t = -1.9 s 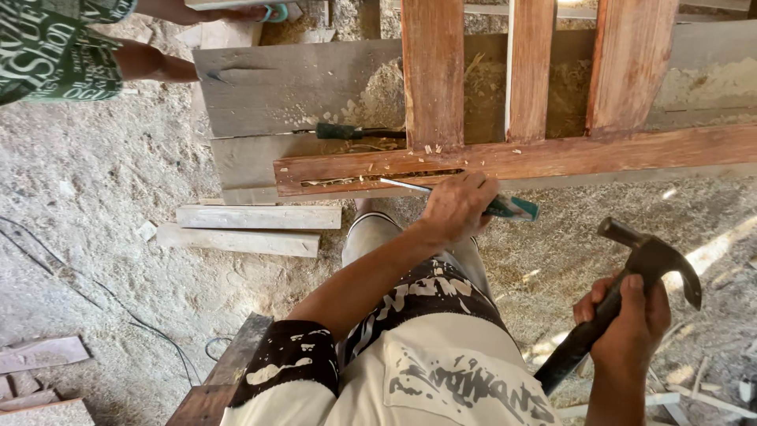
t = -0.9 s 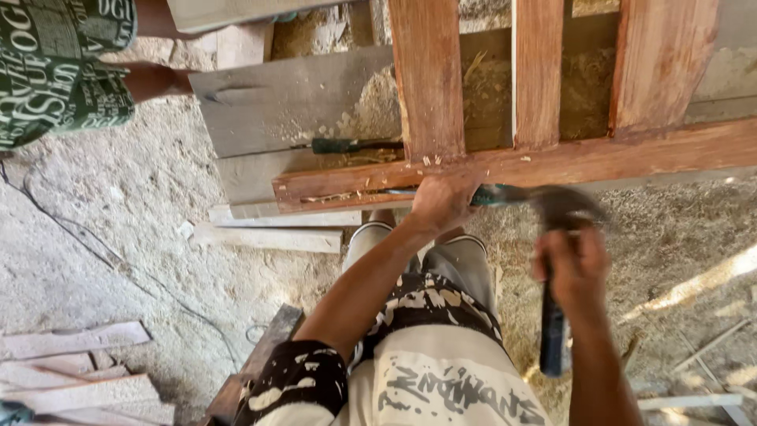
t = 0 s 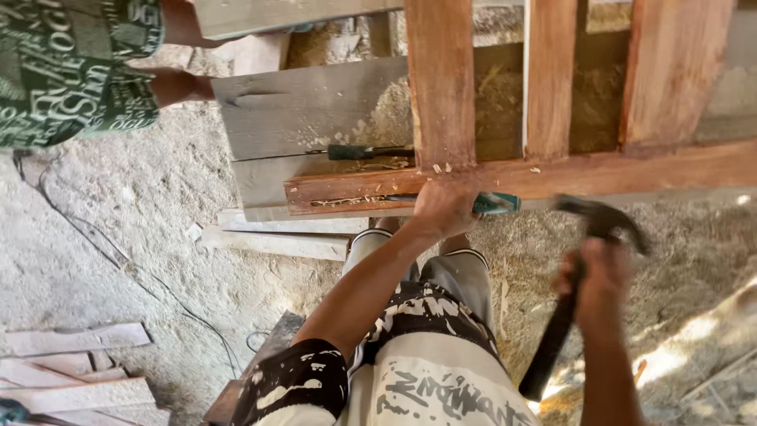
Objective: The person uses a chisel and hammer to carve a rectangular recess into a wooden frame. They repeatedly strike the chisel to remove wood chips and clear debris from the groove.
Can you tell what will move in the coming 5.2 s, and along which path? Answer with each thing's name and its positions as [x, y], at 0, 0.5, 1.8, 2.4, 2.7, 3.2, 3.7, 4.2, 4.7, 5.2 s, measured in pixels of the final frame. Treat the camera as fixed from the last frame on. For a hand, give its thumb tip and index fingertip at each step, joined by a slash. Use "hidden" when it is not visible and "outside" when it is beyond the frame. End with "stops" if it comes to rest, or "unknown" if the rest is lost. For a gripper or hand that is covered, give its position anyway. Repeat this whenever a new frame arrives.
chisel with teal handle: [485, 204] [471, 202] [483, 223] [484, 222] [483, 218] [483, 220] [472, 203] [337, 206] [459, 209] [463, 203]
black claw hammer: [577, 278] [564, 268] [605, 300] [582, 317] [529, 299] [574, 308] [618, 275] [596, 281] [611, 302] [614, 273]
left hand: [483, 217]/[485, 193] [473, 207]/[463, 202] [486, 218]/[490, 203] [480, 222]/[482, 214] [486, 216]/[482, 209] [479, 214]/[478, 203] [467, 201]/[461, 195] [383, 206]/[372, 204] [469, 201]/[453, 199] [451, 201]/[467, 179]
right hand: [591, 241]/[588, 247] [577, 237]/[570, 242] [622, 271]/[615, 268] [606, 303]/[603, 299] [531, 280]/[530, 280] [604, 278]/[599, 279] [635, 248]/[615, 257] [615, 257]/[613, 255] [632, 274]/[638, 267] [605, 235]/[591, 237]

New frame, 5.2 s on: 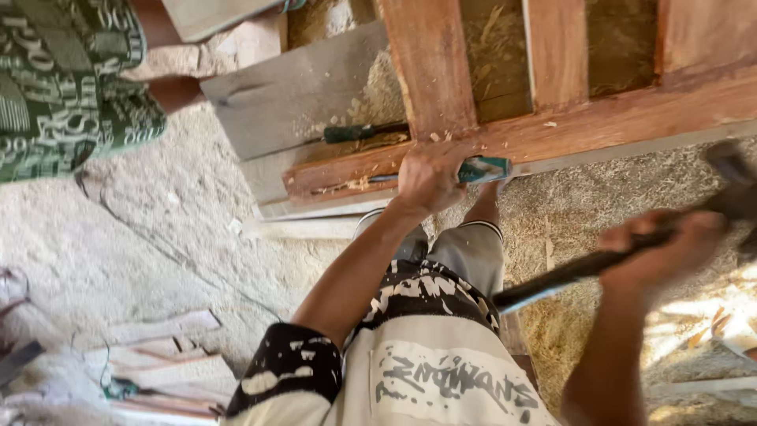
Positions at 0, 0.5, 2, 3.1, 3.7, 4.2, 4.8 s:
chisel with teal handle: [473, 170] [465, 169] [462, 171] [457, 171] [415, 208] [260, 154] [299, 189]
black claw hammer: [648, 239] [537, 237] [585, 226] [566, 232] [569, 236] [661, 147] [568, 132]
left hand: [462, 169]/[474, 143] [464, 167]/[471, 153] [462, 169]/[454, 165] [447, 183]/[438, 159] [415, 215]/[412, 199] [290, 166]/[273, 156] [319, 191]/[315, 192]
right hand: [635, 195]/[620, 198] [553, 196]/[554, 200] [591, 194]/[590, 187] [579, 183]/[566, 197] [572, 183]/[570, 182] [624, 94]/[643, 92] [528, 135]/[551, 125]

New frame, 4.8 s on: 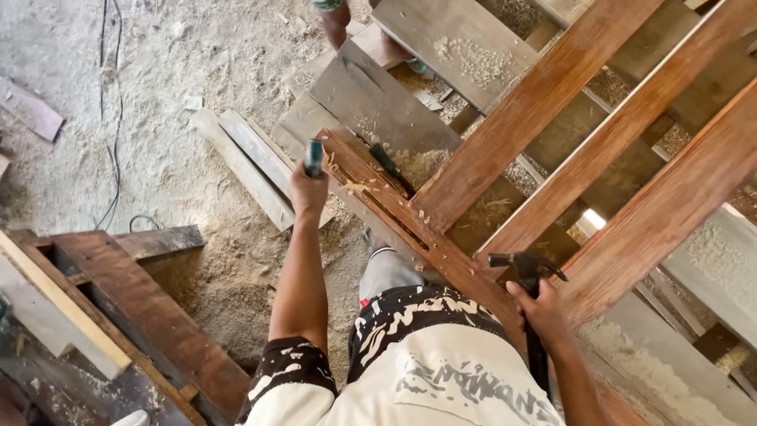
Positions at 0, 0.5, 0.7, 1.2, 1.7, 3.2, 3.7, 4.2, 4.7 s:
chisel with teal handle: [313, 160] [317, 194] [318, 192] [338, 210] [341, 222] [354, 193] [391, 195] [356, 176] [361, 172]
black claw hammer: [530, 302] [520, 277] [531, 282] [531, 277] [516, 270] [513, 269] [523, 272] stops
left hand: [325, 177]/[322, 175] [330, 199]/[313, 195] [331, 200]/[326, 204] [358, 216]/[339, 214] [351, 223]/[352, 231] [367, 196]/[363, 203] [396, 205]/[390, 203] [372, 187]/[355, 178] [365, 183]/[354, 183]
right hand: [511, 285]/[522, 291] [498, 281]/[512, 289] [504, 281]/[516, 283] [498, 277]/[513, 255] [501, 275]/[511, 282] [497, 272]/[508, 287] [508, 275]/[521, 289] stops

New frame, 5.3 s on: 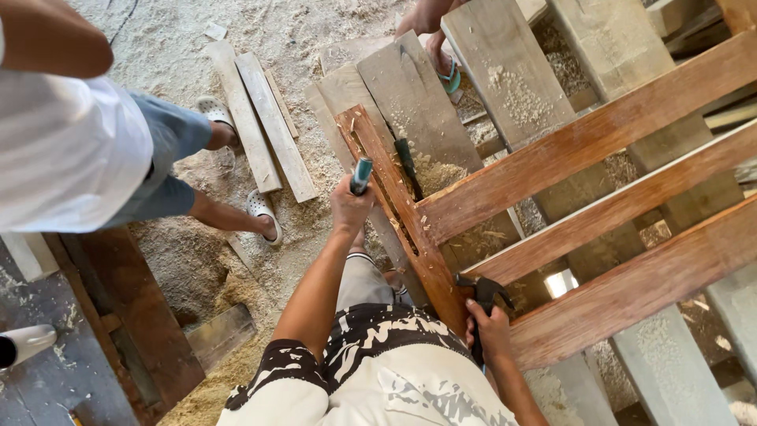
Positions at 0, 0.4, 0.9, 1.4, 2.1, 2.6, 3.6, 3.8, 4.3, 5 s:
chisel with teal handle: [361, 178] [362, 147] [362, 186] [377, 155] [416, 213] [311, 165] [357, 177] [435, 266] [305, 92] [296, 97]
black claw hammer: [483, 303] [488, 305] [492, 325] [504, 311] [498, 311] [502, 308] [477, 292] [487, 293] [474, 284] [460, 296]
left hand: [371, 185]/[366, 184] [369, 164]/[361, 159] [369, 199]/[358, 189] [376, 170]/[369, 169] [415, 221]/[407, 214] [326, 179]/[324, 175] [377, 178]/[374, 162] [436, 258]/[430, 246] [332, 103]/[324, 87] [333, 96]/[320, 92]
right hand: [469, 300]/[474, 316] [476, 297]/[480, 309] [488, 296]/[489, 311] [495, 294]/[498, 305] [489, 294]/[492, 306] [493, 301]/[493, 311] [463, 287]/[465, 284] [477, 286]/[479, 288] [467, 279]/[468, 275] [449, 293]/[453, 284]

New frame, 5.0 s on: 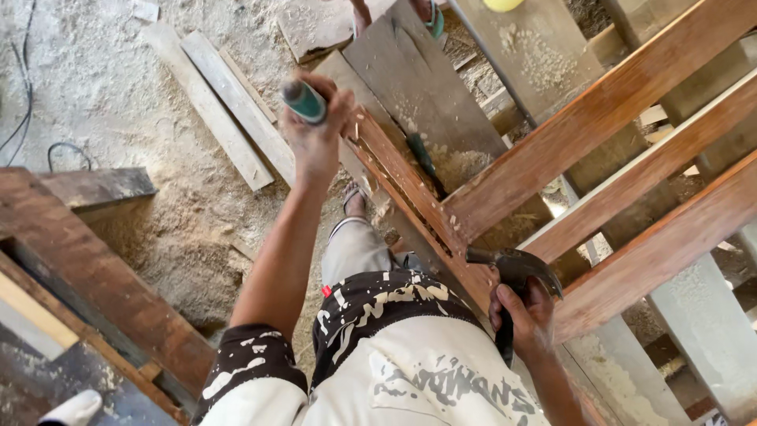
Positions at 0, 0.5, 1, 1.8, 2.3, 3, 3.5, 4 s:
chisel with teal handle: [305, 103] [300, 101] [316, 129] [335, 144] [337, 138] [340, 129] [386, 160] [324, 162]
black claw hammer: [515, 290] [513, 286] [509, 266] [506, 228] [380, 177] [453, 135] [556, 260] [550, 271]
left hand: [348, 95]/[332, 92] [334, 94]/[327, 96] [353, 115]/[349, 123] [364, 133]/[357, 135] [364, 125]/[359, 129] [365, 136]/[362, 136] [402, 156]/[403, 156] [356, 163]/[356, 159]
right hand: [503, 288]/[503, 277] [502, 283]/[501, 276] [491, 280]/[489, 279] [487, 261]/[482, 237] [367, 205]/[368, 164] [433, 166]/[436, 157] [551, 247]/[548, 237] [545, 272]/[546, 255]

